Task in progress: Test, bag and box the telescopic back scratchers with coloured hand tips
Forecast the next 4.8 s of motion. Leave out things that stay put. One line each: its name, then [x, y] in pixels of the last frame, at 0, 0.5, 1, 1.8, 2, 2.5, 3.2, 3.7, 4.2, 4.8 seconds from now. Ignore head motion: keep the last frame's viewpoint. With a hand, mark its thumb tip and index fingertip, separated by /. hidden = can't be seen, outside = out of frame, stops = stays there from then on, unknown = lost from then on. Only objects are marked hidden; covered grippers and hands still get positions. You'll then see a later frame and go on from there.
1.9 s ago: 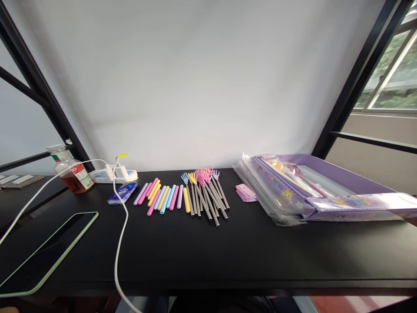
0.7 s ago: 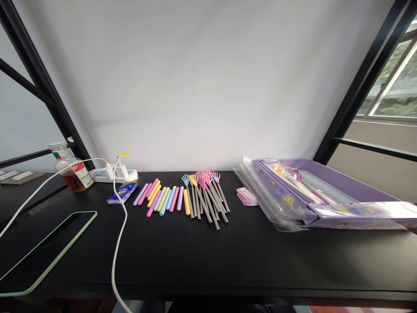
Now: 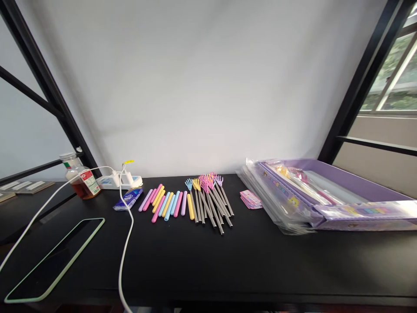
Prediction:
telescopic back scratcher with yellow hand tip: [200, 197] [200, 197] [202, 196] [208, 178] [214, 178] [227, 166] [247, 156] [254, 162] [243, 176] [229, 178]
yellow handle sleeve: [190, 206] [190, 206] [190, 206] [188, 205] [189, 205] [199, 188] [204, 190] [202, 189] [206, 191] [200, 187]

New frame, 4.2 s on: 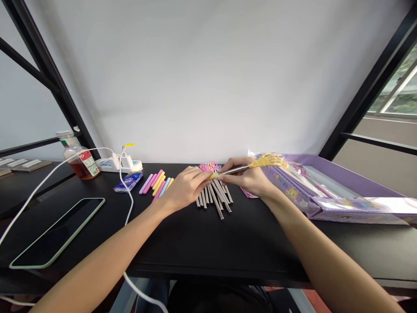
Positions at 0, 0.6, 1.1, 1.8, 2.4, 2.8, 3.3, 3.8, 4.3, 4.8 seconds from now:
telescopic back scratcher with yellow hand tip: [244, 167] [229, 169] [223, 172] [237, 155] [259, 159] [235, 157] [221, 169] [256, 155] [217, 170] [243, 156]
yellow handle sleeve: [208, 178] [202, 175] [202, 177] [197, 168] hidden hidden hidden hidden hidden hidden
left hand: [211, 181]/[213, 179] [204, 178]/[208, 173] [212, 177]/[210, 178] [202, 170]/[200, 168] [172, 163]/[172, 166] [194, 164]/[193, 166] [211, 172]/[208, 173] [172, 160]/[173, 162] [209, 173]/[206, 178] [180, 164]/[180, 166]
right hand: [217, 179]/[221, 176] [235, 170]/[237, 171] [224, 173]/[229, 172] [255, 143]/[260, 144] [347, 149]/[344, 150] [261, 147]/[266, 155] [221, 170]/[228, 175] [343, 147]/[343, 157] [216, 169]/[225, 177] [303, 145]/[308, 155]

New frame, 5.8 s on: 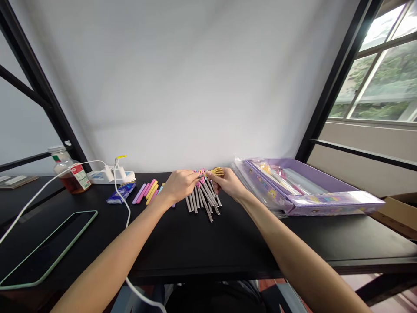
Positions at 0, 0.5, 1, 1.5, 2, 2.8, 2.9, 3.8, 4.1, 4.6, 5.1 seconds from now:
telescopic back scratcher with yellow hand tip: [207, 175] [200, 175] [204, 178] [201, 166] [192, 165] [204, 181] [208, 185] [207, 183] [208, 180] [207, 177] [189, 168]
yellow handle sleeve: hidden [190, 180] [192, 183] [198, 196] [196, 189] [219, 183] [222, 185] [221, 184] [220, 180] [218, 179] [203, 178]
clear plastic bag: hidden hidden [255, 186] [196, 167] [199, 177] [174, 175] [176, 176] [177, 180] [177, 178] [177, 176] [178, 160]
left hand: [199, 178]/[197, 184] [201, 178]/[193, 187] [203, 182]/[195, 191] [204, 171]/[209, 179] [199, 165]/[201, 170] [179, 166]/[181, 164] [181, 165]/[177, 158] [188, 171]/[186, 163] [190, 171]/[187, 165] [193, 171]/[192, 164] [203, 180]/[206, 167]
right hand: [204, 173]/[211, 181] [244, 169]/[245, 170] [253, 177]/[249, 173] [207, 179]/[206, 180] [194, 188]/[196, 190] [216, 183]/[221, 191] [218, 186]/[225, 194] [218, 183]/[225, 192] [217, 180]/[222, 189] [215, 179]/[218, 185] [204, 180]/[210, 175]

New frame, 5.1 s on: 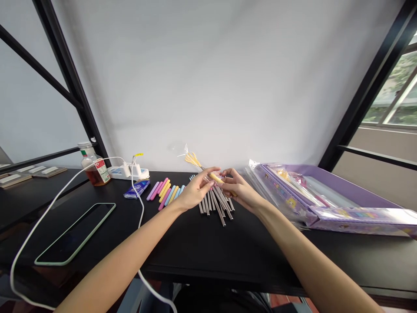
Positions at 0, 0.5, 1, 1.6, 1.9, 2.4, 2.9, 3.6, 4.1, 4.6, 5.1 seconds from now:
telescopic back scratcher with yellow hand tip: [203, 169] [202, 174] [193, 168] [192, 166] [190, 167] [194, 169] [193, 170] [199, 173] [211, 197] [213, 205] [212, 206]
yellow handle sleeve: [217, 179] [224, 183] [214, 182] [206, 180] [203, 178] [208, 183] [207, 186] [213, 191] [222, 225] [224, 232] [221, 231]
clear plastic bag: [193, 160] [194, 169] [192, 167] [194, 169] [192, 169] [196, 173] [196, 173] [202, 178] [221, 217] [223, 224] [220, 222]
left hand: [218, 181]/[220, 168] [212, 176]/[213, 174] [201, 168]/[203, 164] [207, 172]/[211, 170] [203, 171]/[206, 168] [216, 183]/[217, 182] [220, 190]/[214, 185] [212, 182]/[207, 168] [219, 193]/[213, 176] [220, 204]/[215, 186] [205, 184]/[207, 178]
right hand: [218, 182]/[224, 177] [219, 187]/[228, 179] [224, 191]/[223, 186] [222, 187]/[219, 182] [224, 197]/[216, 184] [218, 186]/[222, 186] [216, 186]/[222, 188] [218, 193]/[224, 196] [230, 185]/[238, 190] [249, 193]/[250, 188] [244, 192]/[244, 185]

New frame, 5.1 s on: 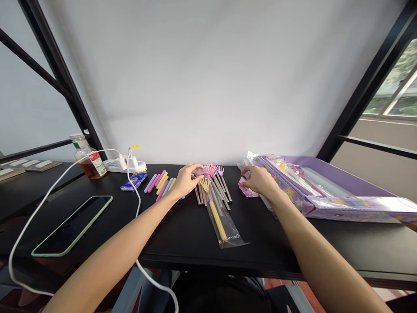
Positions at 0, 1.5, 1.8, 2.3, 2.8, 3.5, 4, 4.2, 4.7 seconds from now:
telescopic back scratcher with yellow hand tip: [210, 197] [212, 205] [214, 208] [212, 212] [211, 213] stops
yellow handle sleeve: [218, 221] [223, 235] [224, 241] [222, 245] [221, 247] [219, 246] stops
clear plastic bag: [218, 213] [221, 224] [223, 230] [222, 234] [221, 234] stops
pink label card: [245, 183] [206, 172] [208, 174] [207, 176] [206, 178] [206, 178] [205, 179] stops
left hand: [203, 176]/[205, 170] [207, 164]/[209, 169] [210, 168]/[212, 167] [209, 168]/[207, 170] [206, 167]/[204, 170] [204, 167]/[202, 170] stops
right hand: [242, 184]/[242, 177] [217, 172]/[210, 173] [215, 174]/[207, 171] [216, 176]/[210, 174] [213, 176]/[210, 174] [215, 177]/[210, 177] [213, 182]/[204, 174] stops

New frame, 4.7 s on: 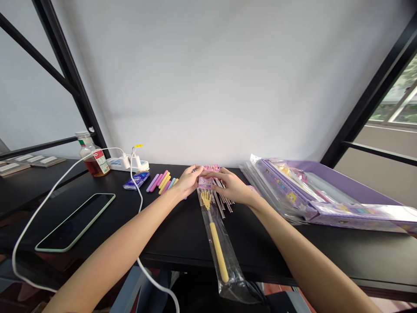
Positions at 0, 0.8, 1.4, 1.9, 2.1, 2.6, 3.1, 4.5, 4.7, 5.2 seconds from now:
telescopic back scratcher with yellow hand tip: [210, 216] [211, 215] [213, 210] [212, 182] [218, 177] [307, 160] [303, 180] hidden hidden hidden
yellow handle sleeve: [219, 251] [220, 247] [225, 243] [230, 202] [235, 196] [320, 181] [318, 196] hidden hidden hidden
clear plastic bag: [220, 239] [220, 235] [224, 232] [223, 192] [227, 186] [310, 165] [308, 184] hidden hidden hidden
pink label card: [205, 182] [207, 183] [204, 175] [192, 155] [194, 150] [295, 135] [279, 161] hidden hidden hidden
telescopic back scratcher with purple hand tip: hidden hidden hidden hidden hidden hidden hidden [229, 170] [230, 169] [251, 151]
purple handle sleeve: hidden hidden hidden [187, 189] [187, 189] [187, 189] [187, 189] [189, 191] [191, 188] [212, 172]
left hand: [207, 165]/[205, 170] [211, 191]/[209, 173] [209, 186]/[212, 162] [204, 167]/[191, 147] [206, 162]/[193, 144] [268, 178]/[270, 172] [289, 187]/[295, 177] [192, 186]/[187, 192] [197, 181]/[190, 189] [215, 175]/[218, 173]
right hand: [213, 185]/[205, 178] [210, 195]/[225, 190] [208, 189]/[222, 184] [210, 187]/[220, 195] [218, 184]/[222, 185] [309, 164]/[311, 162] [311, 169]/[308, 168] [224, 172]/[228, 174] [224, 171]/[230, 173] [244, 151]/[246, 152]

